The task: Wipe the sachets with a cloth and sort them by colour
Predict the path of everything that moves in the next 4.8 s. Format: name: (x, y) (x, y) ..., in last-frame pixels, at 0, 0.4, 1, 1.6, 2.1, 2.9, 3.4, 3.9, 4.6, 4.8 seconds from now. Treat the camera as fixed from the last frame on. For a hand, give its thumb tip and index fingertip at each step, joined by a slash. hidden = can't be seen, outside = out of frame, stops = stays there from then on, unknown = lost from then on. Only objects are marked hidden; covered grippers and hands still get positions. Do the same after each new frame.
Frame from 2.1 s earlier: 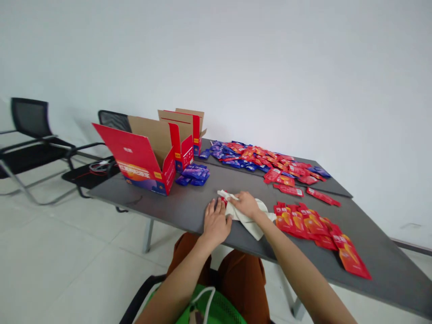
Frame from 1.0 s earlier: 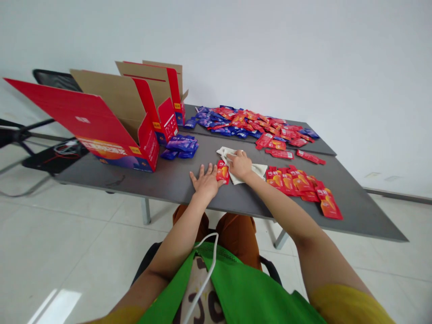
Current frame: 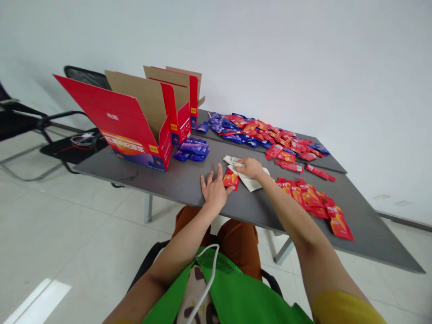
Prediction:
white cloth: (247, 175) (240, 187) (253, 171) (250, 176) (247, 179) (235, 182) (240, 176) (242, 188) (247, 187) (246, 183)
red sachet: (231, 179) (230, 170) (231, 178) (231, 177) (228, 172) (218, 161) (226, 179) (228, 180) (231, 182) (232, 182)
left hand: (232, 185)/(220, 165) (229, 188)/(215, 167) (231, 186)/(206, 165) (232, 186)/(217, 170) (231, 181)/(225, 174) (215, 184)/(215, 176) (221, 188)/(224, 179) (224, 191)/(231, 184) stops
right hand: (236, 167)/(235, 162) (228, 183)/(224, 181) (238, 163)/(238, 159) (237, 168)/(237, 161) (239, 166)/(239, 161) (222, 177)/(218, 171) (231, 167)/(228, 160) (229, 184)/(226, 173) (235, 180)/(231, 173) (235, 178)/(232, 173)

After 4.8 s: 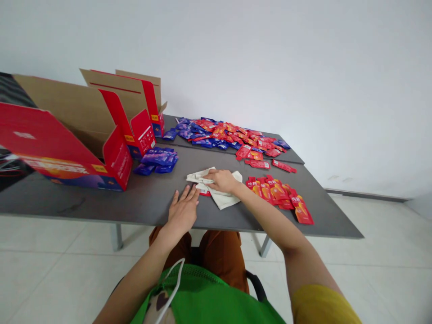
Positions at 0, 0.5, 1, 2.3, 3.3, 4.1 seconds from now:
white cloth: (217, 188) (217, 185) (216, 184) (221, 199) (223, 197) (220, 180)
red sachet: (203, 190) (204, 189) (202, 189) (207, 176) (206, 173) (198, 178)
right hand: (206, 185)/(202, 180) (206, 185)/(203, 179) (203, 179)/(205, 175) (208, 197)/(207, 193) (208, 194)/(207, 184) (207, 172)/(212, 170)

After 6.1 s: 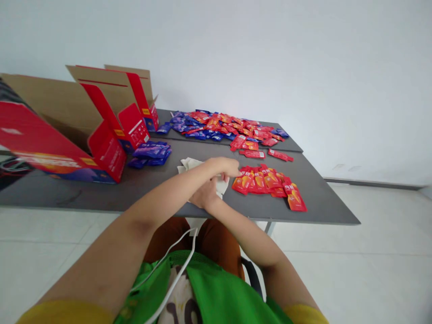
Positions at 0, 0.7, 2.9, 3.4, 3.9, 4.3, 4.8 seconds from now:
white cloth: (199, 174) (205, 169) (191, 170) (200, 164) (190, 171) (193, 165) (188, 163)
left hand: (238, 175)/(231, 179) (186, 145)/(190, 145) (181, 169)/(185, 168) (182, 178)/(187, 176) (183, 172)/(188, 174) (182, 175)/(187, 177) (181, 177)/(186, 177)
right hand: (190, 185)/(194, 179) (196, 170)/(203, 165) (186, 171)/(186, 158) (185, 163)/(189, 157) (186, 168)/(187, 162) (187, 169)/(188, 160) (191, 168)/(185, 160)

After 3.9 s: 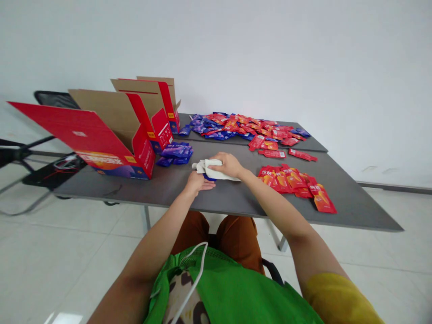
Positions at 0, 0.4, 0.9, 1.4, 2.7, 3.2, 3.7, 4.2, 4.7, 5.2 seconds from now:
white cloth: (213, 170) (215, 164) (212, 162) (223, 137) (222, 148) (208, 167) (217, 165) (207, 181) (224, 165) (205, 184)
blue sachet: (209, 177) (210, 177) (210, 176) (212, 171) hidden (207, 180) (205, 177) (212, 168) (206, 177) (207, 174)
right hand: (210, 167)/(210, 161) (210, 168)/(210, 160) (214, 166)/(209, 159) (234, 142)/(235, 131) (223, 147)/(225, 140) (209, 164)/(206, 157) (212, 166)/(212, 157) (199, 185)/(197, 180) (214, 159)/(219, 157) (199, 185)/(198, 179)

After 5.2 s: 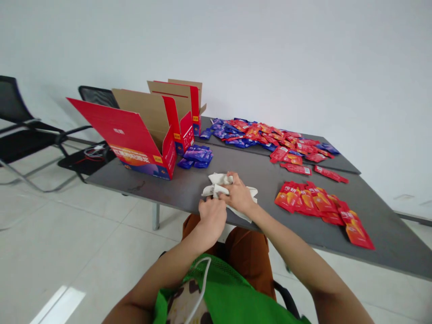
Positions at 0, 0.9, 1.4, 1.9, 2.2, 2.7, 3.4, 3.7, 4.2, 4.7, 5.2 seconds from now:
white cloth: (226, 192) (229, 191) (255, 180) (255, 182) (253, 182) (253, 182) (251, 181) (250, 182) (250, 182) (251, 183) (264, 181)
blue sachet: (229, 182) (233, 176) (230, 182) (225, 177) (199, 154) (204, 152) hidden hidden hidden hidden hidden
red sachet: hidden hidden hidden hidden hidden hidden hidden hidden hidden (238, 134) (230, 171)
bunch of blue sachets: hidden hidden hidden hidden hidden hidden hidden hidden (240, 142) (242, 144) (232, 152)
right hand: (221, 193)/(219, 185) (223, 194)/(217, 185) (244, 174)/(242, 169) (244, 177)/(242, 171) (244, 177)/(242, 171) (244, 177)/(242, 171) (244, 180)/(241, 173) (243, 180)/(240, 173) (243, 181)/(241, 173) (244, 182)/(240, 173) (261, 175)/(257, 170)

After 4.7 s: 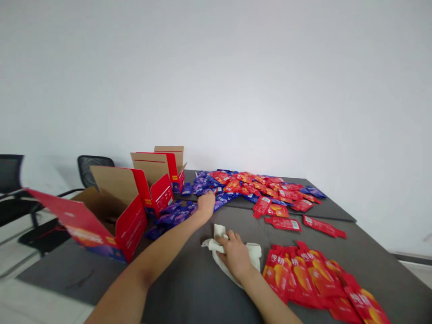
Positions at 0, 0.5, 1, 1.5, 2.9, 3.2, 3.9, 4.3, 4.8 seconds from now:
white cloth: (228, 254) (237, 254) (210, 270) (211, 253) (203, 249) (212, 266) (205, 258) (207, 256) (217, 237)
red sachet: (213, 191) (203, 239) (189, 261) (199, 267) (201, 263) (193, 254) (197, 272) (196, 274) (201, 263)
bunch of blue sachets: (219, 200) (209, 211) stops
left hand: (210, 198)/(210, 195) (193, 244)/(198, 242) (186, 283)/(189, 261) (193, 281)/(192, 257) (199, 294)/(210, 282) (199, 299)/(205, 292) (196, 298)/(205, 285) (196, 304)/(204, 282) (195, 307)/(205, 284)
right hand: (220, 252)/(216, 240) (232, 246)/(229, 238) (198, 286)/(194, 261) (198, 243)/(205, 235) (195, 242)/(198, 229) (205, 279)/(202, 261) (200, 256)/(198, 244) (200, 262)/(196, 247) (209, 240)/(207, 228)

